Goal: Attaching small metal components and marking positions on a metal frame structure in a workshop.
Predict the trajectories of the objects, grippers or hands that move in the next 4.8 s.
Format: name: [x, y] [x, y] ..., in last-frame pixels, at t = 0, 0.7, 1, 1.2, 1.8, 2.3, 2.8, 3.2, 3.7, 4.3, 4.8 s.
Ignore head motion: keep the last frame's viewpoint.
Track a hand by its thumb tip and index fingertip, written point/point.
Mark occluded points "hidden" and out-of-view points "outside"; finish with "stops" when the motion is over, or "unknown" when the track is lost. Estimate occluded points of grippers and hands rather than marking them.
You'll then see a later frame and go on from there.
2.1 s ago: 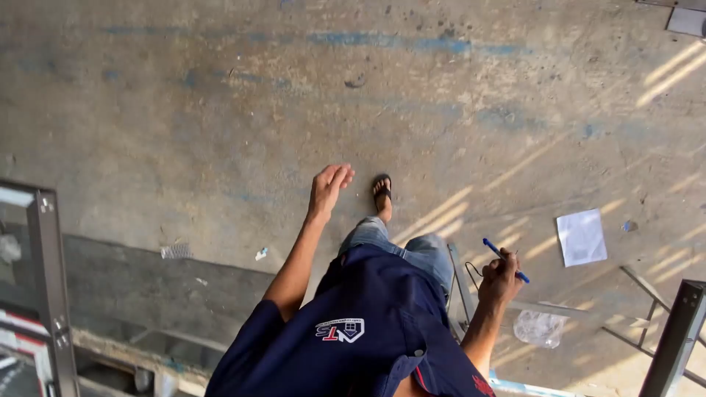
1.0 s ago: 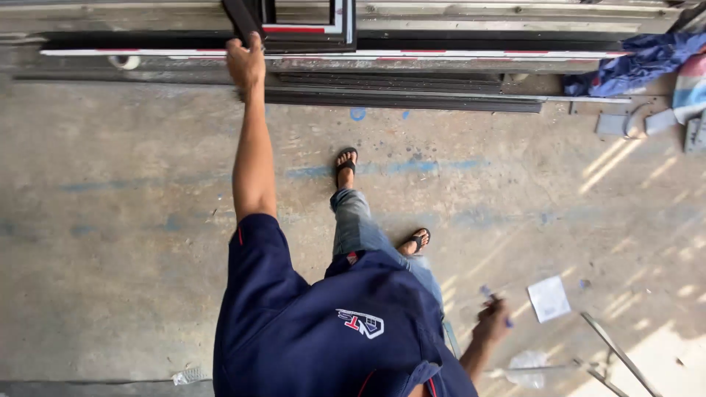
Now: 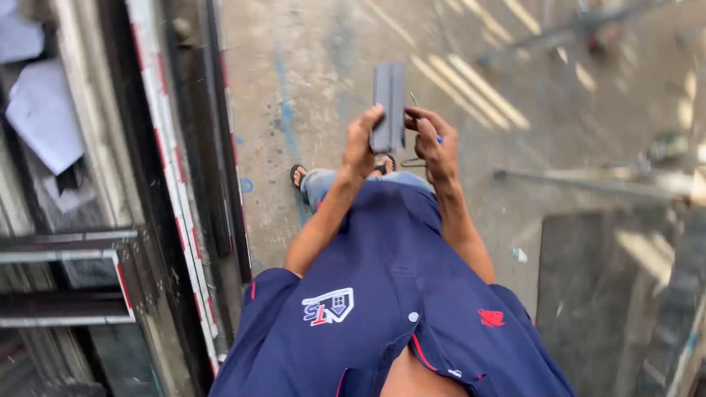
blue marker pen: [437, 138] [603, 90] outside outside outside outside outside outside outside outside outside
thin metal hex keys: [413, 162] [564, 111] [670, 48] outside outside outside outside outside hidden hidden outside
short brown aluminium profile piece: [387, 107] [581, 43] outside outside outside outside outside outside outside outside outside
left hand: [383, 104]/[384, 121] [602, 59]/[569, 69] outside outside outside outside outside outside outside outside outside
right hand: [422, 120]/[410, 110] [601, 67]/[579, 66] [696, 12]/[686, 10] outside outside outside outside outside outside outside outside

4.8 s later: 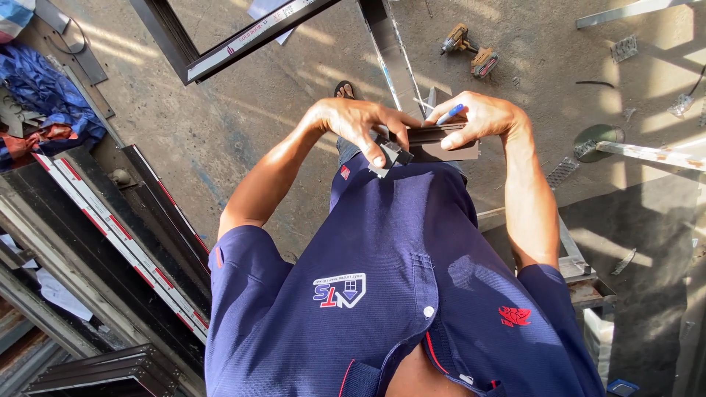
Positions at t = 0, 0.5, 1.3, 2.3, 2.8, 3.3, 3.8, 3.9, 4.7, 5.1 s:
blue marker pen: [450, 114] [480, 105] [468, 72] [471, 73] [499, 83] [477, 94] [410, 88] [391, 55] outside outside
thin metal hex keys: [425, 105] [493, 92] hidden hidden hidden hidden [420, 65] [403, 31] outside [402, 4]
short brown aluminium profile piece: [437, 142] [443, 113] [427, 82] [431, 75] [458, 77] [442, 92] [379, 94] [360, 61] outside outside
small grey metal corner connector: [387, 154] [399, 152] [400, 125] [390, 119] [386, 118] [388, 111] [361, 100] [346, 70] outside outside
left hand: [386, 171]/[412, 157] [382, 162]/[414, 140] [398, 127]/[406, 126] [388, 112]/[404, 111] [380, 124]/[396, 93] [377, 114]/[398, 93] [345, 108]/[372, 84] [331, 76]/[352, 57] outside outside
right hand: [446, 150]/[428, 129] [503, 96]/[471, 102] [438, 74]/[438, 76] [443, 70]/[442, 72] [474, 73]/[481, 93] [451, 87]/[451, 83] [372, 101]/[387, 89] [361, 61]/[372, 56] outside outside

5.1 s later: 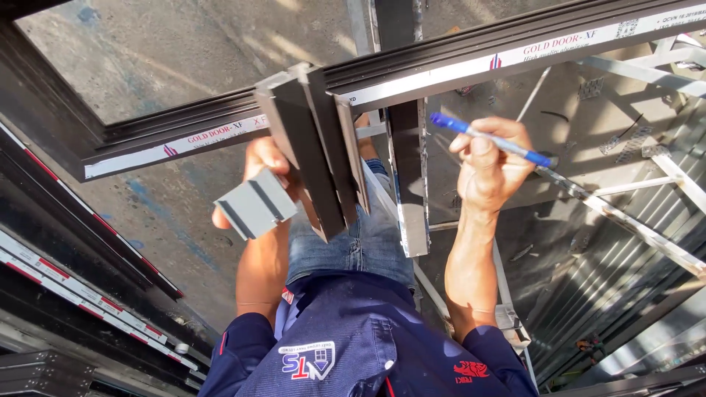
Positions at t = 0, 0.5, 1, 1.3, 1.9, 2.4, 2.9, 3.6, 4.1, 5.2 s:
blue marker pen: [491, 140] [442, 177] [441, 206] [426, 234] hidden hidden [563, 189] [489, 107] [536, 143] outside
thin metal hex keys: [450, 150] [454, 173] [458, 197] [460, 211] [496, 291] [488, 309] [485, 170] [553, 99] [598, 132] outside
short brown aluminium profile piece: [316, 149] [354, 205] [319, 187] [345, 213] [276, 203] [274, 199] [281, 196] [274, 193] [282, 189] [381, 276]
small grey metal corner connector: [257, 205] [287, 251] [263, 251] [273, 240] [212, 240] [209, 236] [214, 230] [211, 226] [220, 221] [327, 302]
left hand: [226, 193]/[286, 131] [239, 180]/[273, 140] [223, 181]/[264, 128] [235, 201]/[282, 143] [235, 210]/[291, 155] [223, 207]/[266, 168] [234, 181]/[265, 155] [234, 180]/[281, 154] [219, 197]/[277, 167] [296, 317]/[341, 267]
right hand: [480, 138]/[475, 127] [437, 174]/[420, 178] [433, 221]/[443, 192] [437, 265]/[430, 259] [481, 367]/[497, 382] outside/[507, 382] [558, 187]/[544, 172] [473, 79]/[481, 83] [534, 117]/[537, 120] outside

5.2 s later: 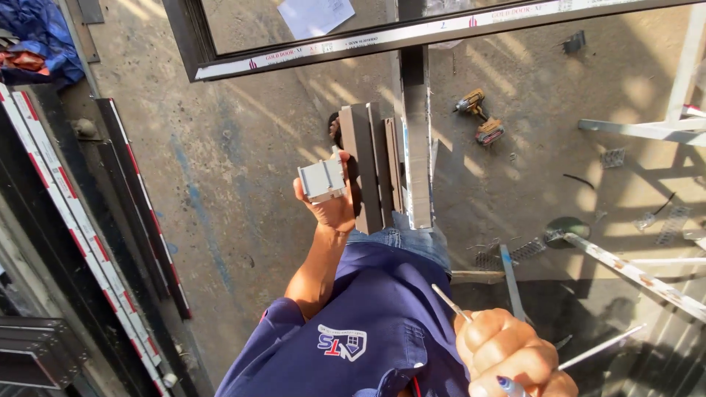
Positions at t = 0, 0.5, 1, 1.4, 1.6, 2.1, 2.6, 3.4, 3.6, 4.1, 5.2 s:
blue marker pen: [511, 387] [352, 295] [190, 391] [155, 386] [134, 363] [24, 357] [20, 372] outside outside outside outside
thin metal hex keys: [469, 320] [375, 278] [187, 379] [152, 389] [131, 370] [19, 360] [53, 383] outside outside outside outside
short brown aluminium profile piece: [370, 165] [298, 281] [196, 371] outside [105, 393] [93, 355] outside outside outside [54, 377] hidden
small grey metal corner connector: [322, 180] [251, 307] [173, 395] outside outside [96, 391] outside outside outside [52, 378] [26, 384]
left hand: [295, 182]/[339, 153] [222, 299]/[237, 279] [153, 388]/[154, 370] outside outside/[91, 396] outside/[104, 374] outside outside outside [45, 375]/[49, 377] [21, 391]/[23, 378]
right hand: [529, 396]/outside [329, 299]/[335, 280] outside/[187, 385] [143, 389]/[161, 377] [119, 366]/[142, 359] [18, 369]/[28, 360] [12, 373]/[33, 372] outside outside outside outside

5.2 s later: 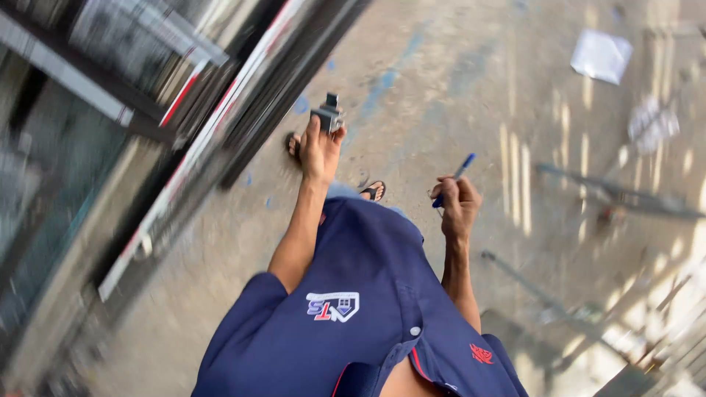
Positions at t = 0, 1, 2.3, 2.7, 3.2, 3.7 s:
blue marker pen: [453, 180] [554, 218] outside outside outside outside
thin metal hex keys: [435, 194] [582, 229] outside [686, 304] outside outside
small grey metal corner connector: [327, 116] [586, 208] outside outside outside outside
left hand: [315, 118]/[325, 107] [608, 209]/[605, 201] outside outside outside outside
right hand: [447, 177]/[437, 179] [567, 202]/[555, 209] outside [699, 315]/[700, 305] outside outside

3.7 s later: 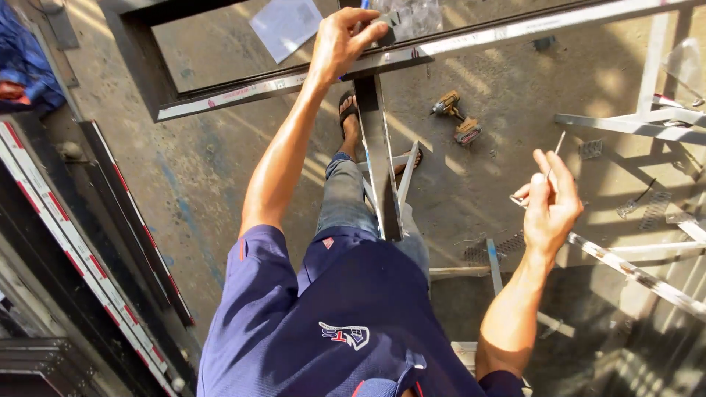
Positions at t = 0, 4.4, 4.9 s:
blue marker pen: [363, 9] hidden [235, 202]
thin metal hex keys: [543, 176] [319, 276] [308, 314]
small grey metal corner connector: [382, 30] hidden [248, 191]
right hand: [540, 175]/[549, 155] [305, 275]/[296, 260] [307, 308]/[302, 298]

